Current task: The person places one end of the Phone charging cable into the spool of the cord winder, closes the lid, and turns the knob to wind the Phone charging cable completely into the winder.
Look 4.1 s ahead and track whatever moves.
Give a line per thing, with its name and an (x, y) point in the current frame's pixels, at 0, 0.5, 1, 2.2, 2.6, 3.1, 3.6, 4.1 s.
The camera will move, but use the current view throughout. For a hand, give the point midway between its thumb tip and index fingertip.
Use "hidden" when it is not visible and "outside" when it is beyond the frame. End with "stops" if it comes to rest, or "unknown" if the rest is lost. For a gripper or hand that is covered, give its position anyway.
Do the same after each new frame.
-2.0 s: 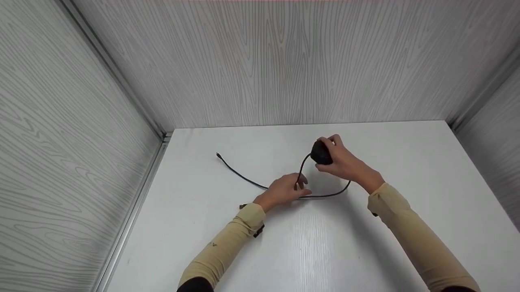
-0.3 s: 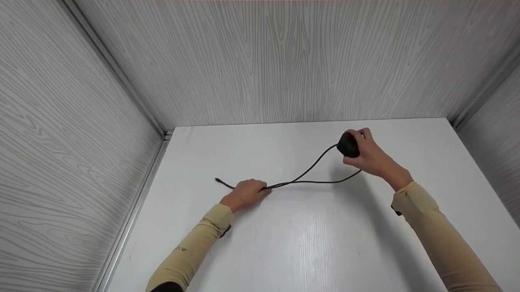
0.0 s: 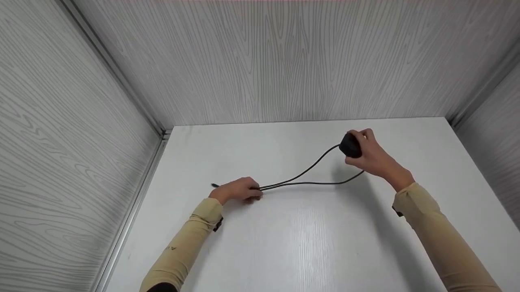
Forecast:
black hexagonal cord winder: (350, 145) (352, 146) (350, 147) (328, 158) (327, 159) (325, 157) (323, 161) (320, 160)
black phone charging cable: (313, 182) (309, 178) (309, 181) (312, 187) (312, 189) (309, 188) (310, 189) (310, 194)
left hand: (256, 193) (242, 191) (240, 191) (308, 159) (324, 155) (321, 155) stops
right hand: (344, 141) (347, 141) (345, 143) (319, 155) (318, 156) (325, 157) (332, 157) (330, 158)

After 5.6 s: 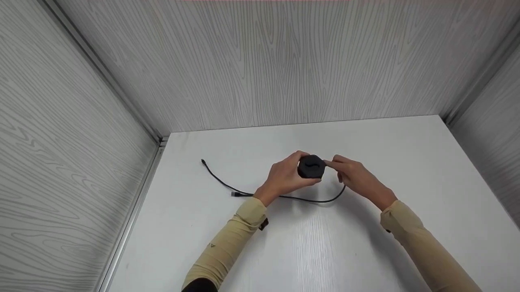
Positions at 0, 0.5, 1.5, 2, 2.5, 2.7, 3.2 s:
black phone charging cable: (305, 200) (304, 202) (305, 207) (305, 206) (303, 213) (303, 213) (313, 219)
left hand: (311, 165) (306, 167) (303, 173) (303, 170) (301, 166) (297, 163) (303, 208)
right hand: (327, 163) (324, 165) (316, 173) (306, 176) (301, 169) (303, 167) (312, 161)

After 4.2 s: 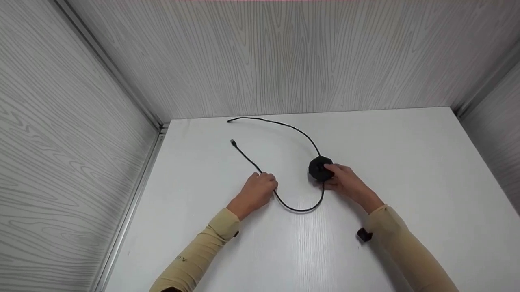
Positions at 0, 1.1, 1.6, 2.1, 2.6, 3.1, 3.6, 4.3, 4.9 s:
black hexagonal cord winder: (321, 169) (315, 167) (318, 180) (317, 181) (315, 182) (313, 185) (315, 182) (311, 187) (314, 192)
black phone charging cable: (307, 210) (303, 202) (330, 157) (332, 160) (297, 196) (293, 195) (333, 171) (333, 171) (297, 204)
left hand: (271, 183) (308, 164) (314, 173) (310, 179) (311, 170) (313, 169) (305, 173) (308, 180) (308, 184)
right hand: (320, 162) (313, 162) (312, 161) (308, 161) (308, 163) (308, 169) (308, 166) (306, 171) (304, 173)

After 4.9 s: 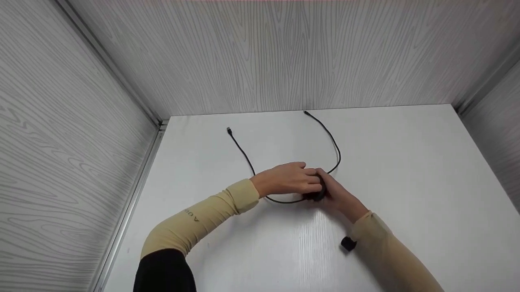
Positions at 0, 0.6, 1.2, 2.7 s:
black phone charging cable: (297, 201) (296, 196) (335, 171) (289, 201)

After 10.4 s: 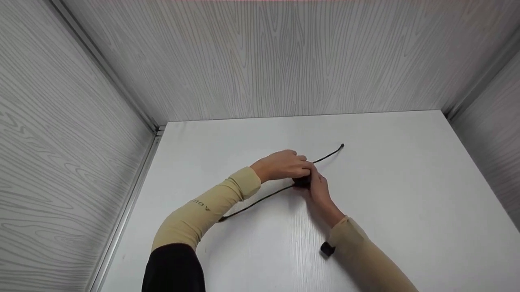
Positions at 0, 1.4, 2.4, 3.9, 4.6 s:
black phone charging cable: (285, 188) (316, 163) (305, 202) (267, 199) (330, 171)
left hand: (299, 166) (298, 162) (298, 166) (299, 180) (301, 170)

